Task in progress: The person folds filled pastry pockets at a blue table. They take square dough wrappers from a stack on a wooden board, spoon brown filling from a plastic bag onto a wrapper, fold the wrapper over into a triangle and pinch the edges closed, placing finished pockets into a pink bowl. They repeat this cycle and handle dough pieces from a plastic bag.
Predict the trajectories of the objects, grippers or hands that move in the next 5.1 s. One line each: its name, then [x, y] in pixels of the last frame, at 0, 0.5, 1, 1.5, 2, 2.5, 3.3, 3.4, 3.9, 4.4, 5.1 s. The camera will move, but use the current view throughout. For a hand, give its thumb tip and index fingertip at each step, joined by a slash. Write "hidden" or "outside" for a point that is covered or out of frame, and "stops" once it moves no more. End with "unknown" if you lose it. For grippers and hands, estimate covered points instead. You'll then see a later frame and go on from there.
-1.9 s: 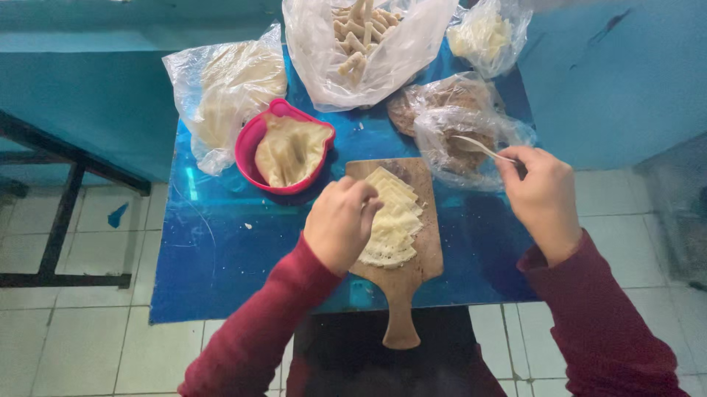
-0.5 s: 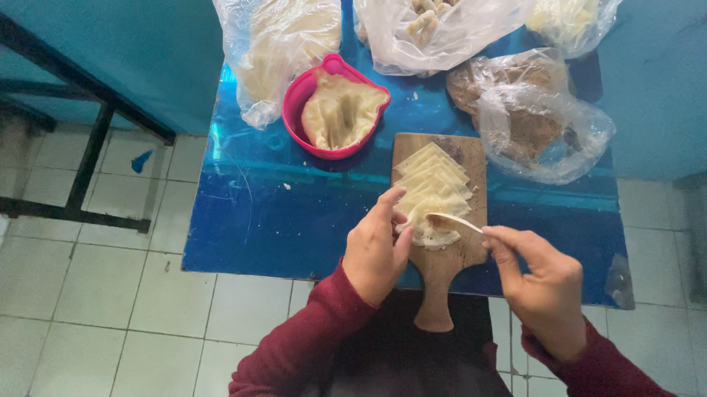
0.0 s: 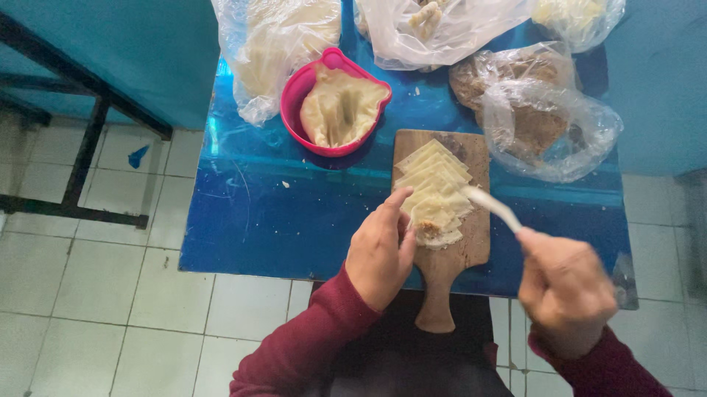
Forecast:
white plastic spoon: [494, 206] [547, 156] stops
thin pale pastry wrapper: [433, 227] [445, 226] [441, 225] [439, 226] [439, 219] [437, 214] [436, 213] [437, 212] [439, 207] stops
left hand: [410, 231]/[407, 186] [429, 229]/[427, 176] [427, 231]/[433, 185] [422, 243]/[435, 229] [426, 254]/[428, 228] [429, 218]/[423, 215] [419, 225]/[422, 218] [419, 221]/[422, 216] [419, 220]/[423, 211] [420, 209]/[423, 203] [417, 206]/[421, 200]
right hand: [532, 244]/[529, 235] [484, 227]/[494, 218] [455, 237]/[467, 223] [471, 239]/[458, 226] [451, 231]/[452, 223] [441, 227]/[448, 220] [446, 224]/[444, 216] [446, 222]/[446, 215] [446, 225]/[441, 214] [451, 214]/[443, 200] [447, 214]/[446, 206]

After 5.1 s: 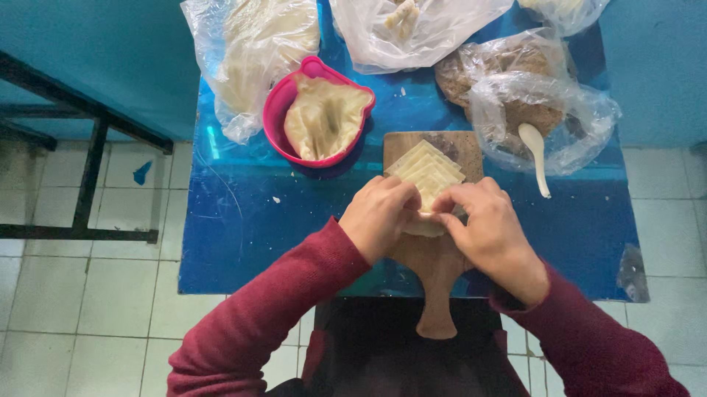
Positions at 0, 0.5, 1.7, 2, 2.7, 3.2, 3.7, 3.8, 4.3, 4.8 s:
white plastic spoon: [537, 154] [537, 154] [536, 150] [542, 143] [547, 123] [568, 136] [463, 212] [458, 212] [471, 209] [554, 154]
left hand: [409, 214]/[412, 208] [410, 220]/[415, 208] [397, 217]/[393, 205] [399, 217]/[395, 204] [408, 212]/[399, 209] [417, 214]/[405, 193] [405, 220]/[397, 207] [404, 221]/[394, 209] [410, 223]/[405, 218] [409, 224]/[418, 205]
right hand: [439, 220]/[437, 213] [442, 216]/[432, 203] [518, 184]/[554, 166] [540, 168]/[556, 157] [567, 115]/[559, 117] [618, 137]/[604, 136] [500, 209]/[490, 206] [492, 220]/[486, 209] [521, 240]/[507, 228] [519, 194]/[533, 185]

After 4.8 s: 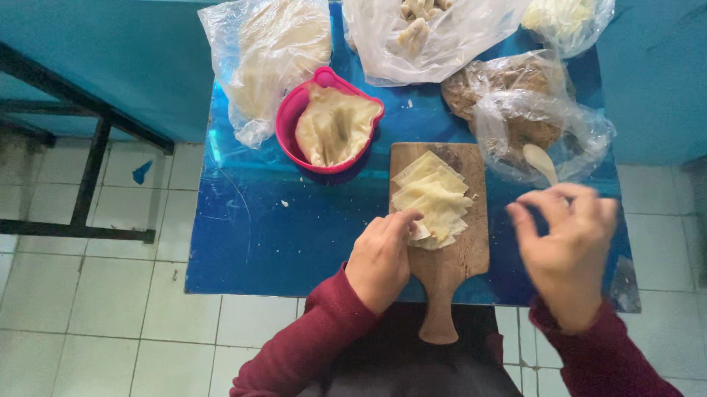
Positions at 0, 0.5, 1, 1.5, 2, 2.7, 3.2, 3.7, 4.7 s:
thin pale pastry wrapper: [433, 228] [430, 231] [427, 235] [428, 232] [427, 225] [431, 225] [431, 223] [428, 220] [426, 203]
left hand: [408, 234]/[417, 216] [414, 237]/[420, 221] [405, 253]/[419, 236] [411, 243]/[416, 233] [407, 231]/[413, 226] [413, 231]/[416, 225] [409, 230]/[417, 220] [407, 228]/[413, 216] [411, 222]/[405, 204]
right hand: [513, 209]/[526, 201] [445, 243]/[453, 233] [441, 256]/[434, 237] [433, 249]/[436, 236] [440, 238]/[430, 226] [440, 236]/[434, 226] [439, 231]/[435, 219] [438, 228]/[433, 217] [434, 212]/[435, 200]

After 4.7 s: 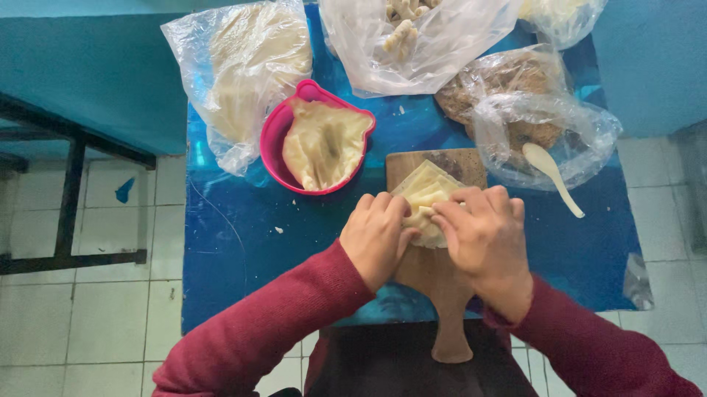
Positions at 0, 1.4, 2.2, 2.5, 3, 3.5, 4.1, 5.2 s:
white plastic spoon: [551, 174] [551, 144] [542, 138] [554, 168] [478, 259] [477, 274] [552, 152] [551, 163]
thin pale pastry wrapper: hidden [438, 221] [456, 234] [457, 261] [452, 268] [456, 268] [463, 270] [451, 260]
left hand: [413, 234]/[405, 216] [420, 229]/[418, 224] [457, 250]/[455, 213] [445, 260]/[445, 214] [423, 271]/[427, 237] [434, 278]/[440, 246] [438, 275]/[456, 240] [443, 287]/[453, 270]
right hand: [437, 223]/[437, 210] [563, 152]/[571, 148] [574, 136]/[566, 134] [604, 171]/[593, 170] [516, 264]/[508, 255] [522, 299]/[506, 284] [565, 182]/[582, 163] [469, 280]/[471, 266]

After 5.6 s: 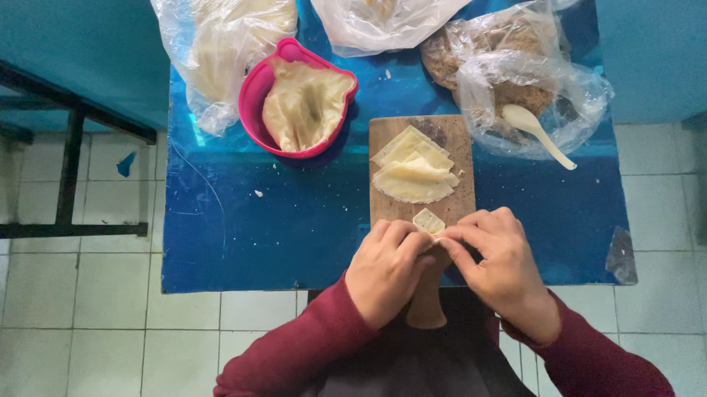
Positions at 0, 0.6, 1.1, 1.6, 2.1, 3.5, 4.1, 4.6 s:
thin pale pastry wrapper: [430, 228] [428, 225] [427, 222] [426, 220] [426, 224] [429, 216] [428, 58] hidden
left hand: [425, 262]/[426, 242] [419, 241]/[421, 238] [415, 231]/[416, 228] [412, 240]/[416, 232] [407, 236]/[414, 230] [422, 231]/[434, 204] [416, 83]/[416, 62] [393, 154]/[376, 155]
right hand: [443, 243]/[445, 233] [444, 242]/[439, 233] [437, 231]/[441, 226] [440, 237]/[435, 227] [437, 233]/[437, 228] [443, 223]/[441, 205] [515, 206]/[517, 188] [541, 174]/[561, 149]

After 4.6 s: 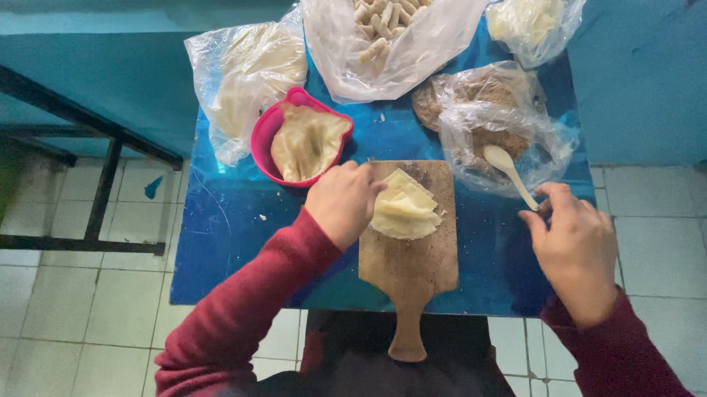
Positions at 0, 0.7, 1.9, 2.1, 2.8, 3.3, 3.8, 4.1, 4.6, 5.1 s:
white plastic spoon: [509, 172] [515, 155] [446, 249] [437, 250] [527, 175] [525, 184] stops
thin pale pastry wrapper: [404, 217] [409, 218] [415, 250] [415, 250] [421, 251] [426, 252] [421, 254] [420, 252] [422, 248] [424, 244]
left hand: [385, 188]/[369, 188] [391, 223]/[383, 212] [393, 268]/[378, 258] [395, 268]/[383, 263] [395, 272]/[394, 263] [416, 268]/[411, 245] [411, 270]/[417, 246] [409, 278]/[417, 262] [410, 277]/[414, 263] [407, 260]/[411, 251]
right hand: [522, 211]/[540, 189] [536, 147]/[531, 148] [482, 251]/[472, 245] [471, 270]/[468, 259] [542, 215]/[538, 204] [457, 261]/[466, 254] [444, 268]/[447, 256] [442, 271]/[438, 255] [441, 272]/[442, 258] [438, 256]/[438, 249]

